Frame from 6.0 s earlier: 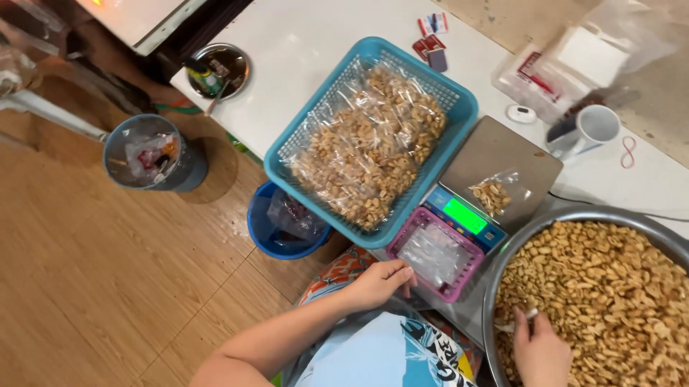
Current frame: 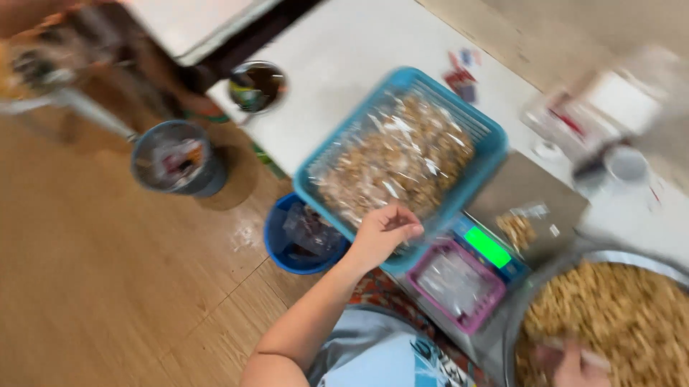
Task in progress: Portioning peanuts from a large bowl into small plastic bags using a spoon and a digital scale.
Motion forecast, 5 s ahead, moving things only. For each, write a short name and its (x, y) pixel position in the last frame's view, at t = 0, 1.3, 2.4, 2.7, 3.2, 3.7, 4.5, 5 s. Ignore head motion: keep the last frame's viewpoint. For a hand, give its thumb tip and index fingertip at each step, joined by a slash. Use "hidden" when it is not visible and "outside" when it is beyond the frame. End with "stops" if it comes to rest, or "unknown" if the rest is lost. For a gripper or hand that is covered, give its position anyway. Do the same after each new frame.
white spoon with orange-stained bowl: hidden outside outside (560, 374) (571, 364) (573, 376) (565, 368) outside
small clear plastic bag: (521, 228) (521, 228) (406, 92) (413, 96) stops
small clear plastic bag: hidden (587, 353) (519, 231) stops
small clear plastic bag: hidden hidden hidden hidden hidden (497, 278) (510, 324) (582, 346)
left hand: (420, 227)/(416, 223) (594, 373)/(602, 355) (416, 94)/(410, 75) (458, 268)/(462, 262) (443, 296)/(448, 275) (453, 257)/(448, 265) (466, 311)/(460, 312) (533, 336)/(533, 325)
right hand: (574, 336)/(547, 353) outside outside (567, 374)/(556, 376) (568, 355)/(563, 347) (574, 369)/(562, 360) (578, 379)/(568, 365) outside/(623, 385)

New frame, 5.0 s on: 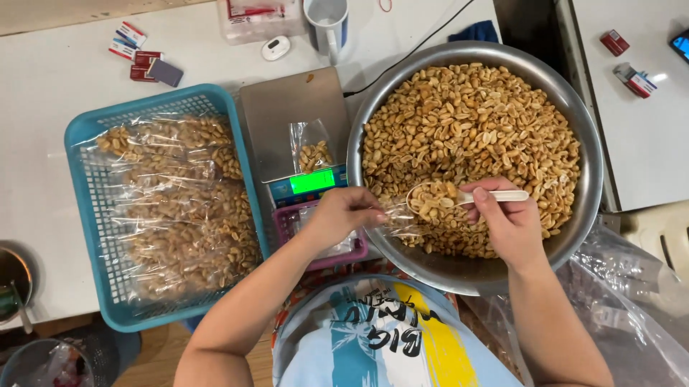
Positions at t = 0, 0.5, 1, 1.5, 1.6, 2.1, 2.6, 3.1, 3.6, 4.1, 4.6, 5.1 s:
white spoon with orange-stained bowl: (463, 198) (475, 192) (511, 177) (421, 206) (410, 204) (457, 194) (493, 193) (425, 209) (433, 200) (486, 192) (482, 190) (432, 206)
small clear plastic bag: (312, 149) (312, 149) (312, 149) (308, 142) (281, 114) (342, 156) (424, 205) (297, 128) (300, 130) (303, 133) (303, 133) (273, 96)
small clear plastic bag: (396, 218) (437, 197) (449, 205) (293, 124) (309, 137) (309, 137) (309, 137) (309, 137) (309, 127) (411, 209) (333, 154) (299, 142)
left hand: (388, 221)/(384, 211) (447, 220)/(441, 182) (445, 192)/(457, 191) (301, 127)/(290, 121) (279, 117)/(279, 106) (353, 173)/(315, 123) (430, 227)/(432, 187) (307, 124)/(291, 117) (276, 123)/(269, 115) (414, 229)/(417, 175) (335, 149)/(341, 145) (264, 99)/(230, 86)
right hand: (474, 189)/(463, 187) (480, 202)/(471, 197) (521, 184)/(519, 178) (423, 206)/(419, 203) (414, 204)/(410, 200) (466, 191)/(459, 187) (501, 207)/(499, 204) (423, 209)/(426, 206) (443, 195)/(437, 194) (493, 201)/(487, 202) (491, 205)/(486, 199) (439, 215)/(431, 208)

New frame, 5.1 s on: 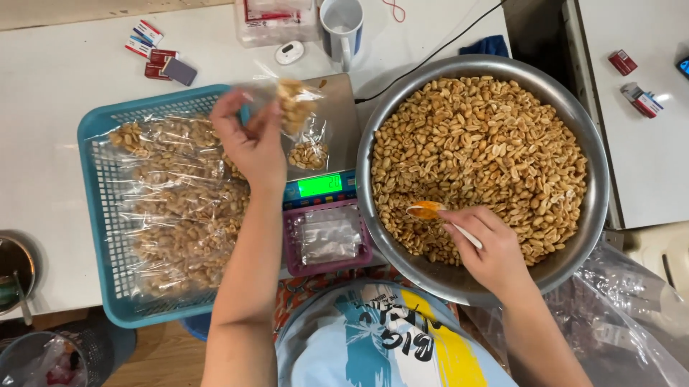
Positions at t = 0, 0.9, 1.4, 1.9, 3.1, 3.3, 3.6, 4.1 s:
white spoon with orange-stained bowl: (441, 216) (453, 246) (480, 232) (452, 232) (475, 232) (454, 231) (444, 209) (440, 215)
small clear plastic bag: (291, 102) (422, 227) (395, 188) (317, 136) stops
small clear plastic bag: (309, 148) (309, 148) (309, 148) (273, 116) (142, 132) stops
left hand: (280, 104)/(249, 90) (430, 210)/(439, 199) (398, 189)/(403, 181) (247, 116)/(253, 103) (141, 149)/(118, 138) (320, 229)/(318, 221) (326, 228)/(326, 219) (315, 223)/(319, 232)
right hand: (448, 226)/(440, 218) (450, 232)/(438, 221) (474, 225)/(472, 194) (450, 230)/(447, 200) (466, 233)/(472, 252) (456, 226)/(469, 248) (433, 212)/(432, 215) (448, 211)/(443, 210)

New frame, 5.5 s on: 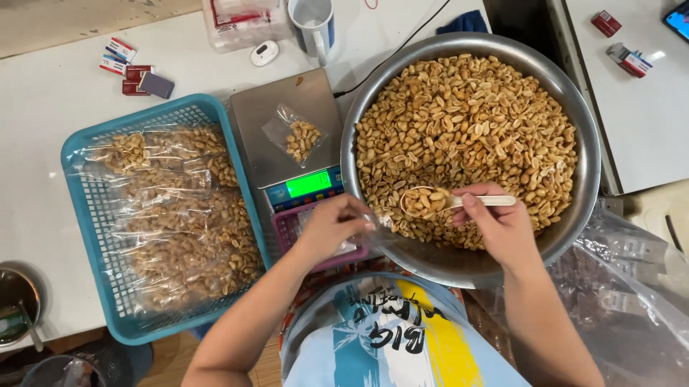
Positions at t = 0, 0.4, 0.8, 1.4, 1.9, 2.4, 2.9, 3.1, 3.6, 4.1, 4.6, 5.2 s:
white spoon with orange-stained bowl: (452, 201) (450, 203) (457, 207) (491, 186) (478, 181) (459, 184) (448, 198) (457, 197) (490, 217) (429, 200) (430, 205) (434, 205)
small clear plastic bag: (298, 137) (298, 137) (298, 137) (292, 131) (157, 125) (176, 136) hidden hidden hidden hidden hidden hidden
small clear plastic bag: (374, 223) (399, 217) (428, 205) (305, 145) (304, 196) (304, 196) (309, 192) (305, 171) (286, 144) stops
small clear plastic bag: hidden hidden hidden hidden hidden hidden hidden hidden hidden hidden (323, 229) (351, 244)
left hand: (372, 227)/(369, 212) (405, 206)/(404, 198) (442, 223)/(440, 182) (283, 125)/(275, 119) (132, 124)/(114, 119) (214, 133)/(202, 133) (309, 186)/(301, 178) (299, 158)/(296, 155) (314, 195)/(308, 184) (332, 226)/(325, 224) (320, 225)/(322, 235) (357, 242)/(352, 239)
right hand: (465, 195)/(455, 190) (458, 201)/(450, 198) (467, 217)/(452, 211) (503, 194)/(503, 187) (490, 186)/(490, 180) (468, 190)/(465, 184) (456, 203)/(450, 196) (462, 201)/(460, 197) (487, 238)/(500, 243) (420, 203)/(420, 204) (426, 199)/(422, 201) (445, 197)/(438, 195)

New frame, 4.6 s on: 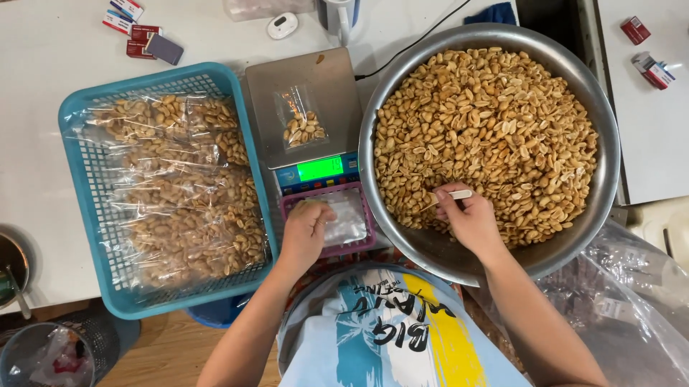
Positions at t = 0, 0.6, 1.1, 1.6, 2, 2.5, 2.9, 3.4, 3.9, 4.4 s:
white spoon with orange-stained bowl: (444, 199) (450, 199) (481, 202) (563, 190) (504, 194) (481, 196) (438, 207) (436, 184) (445, 197) (445, 202)
small clear plastic bag: (300, 123) (300, 123) (300, 123) (300, 123) (281, 106) (172, 108) stops
small clear plastic bag: (332, 215) (362, 232) (424, 209) (419, 177) (307, 135) stops
small clear plastic bag: hidden hidden hidden hidden hidden hidden hidden hidden (338, 212) (380, 274)
left hand: (329, 210)/(331, 220) (370, 231)/(364, 228) (434, 208)/(431, 195) (417, 179)/(427, 171) (286, 101)/(272, 94) (176, 116)/(165, 103) (262, 146)/(252, 136) (346, 207)/(338, 211) (330, 210)/(333, 219) (366, 265)/(364, 269)
right hand: (440, 192)/(436, 194) (462, 192)/(454, 189) (488, 200)/(480, 195) (578, 205)/(574, 197) (517, 203)/(518, 194) (490, 204)/(490, 194) (439, 203)/(441, 206) (442, 178)/(437, 177) (457, 194)/(451, 191) (454, 202)/(445, 196)

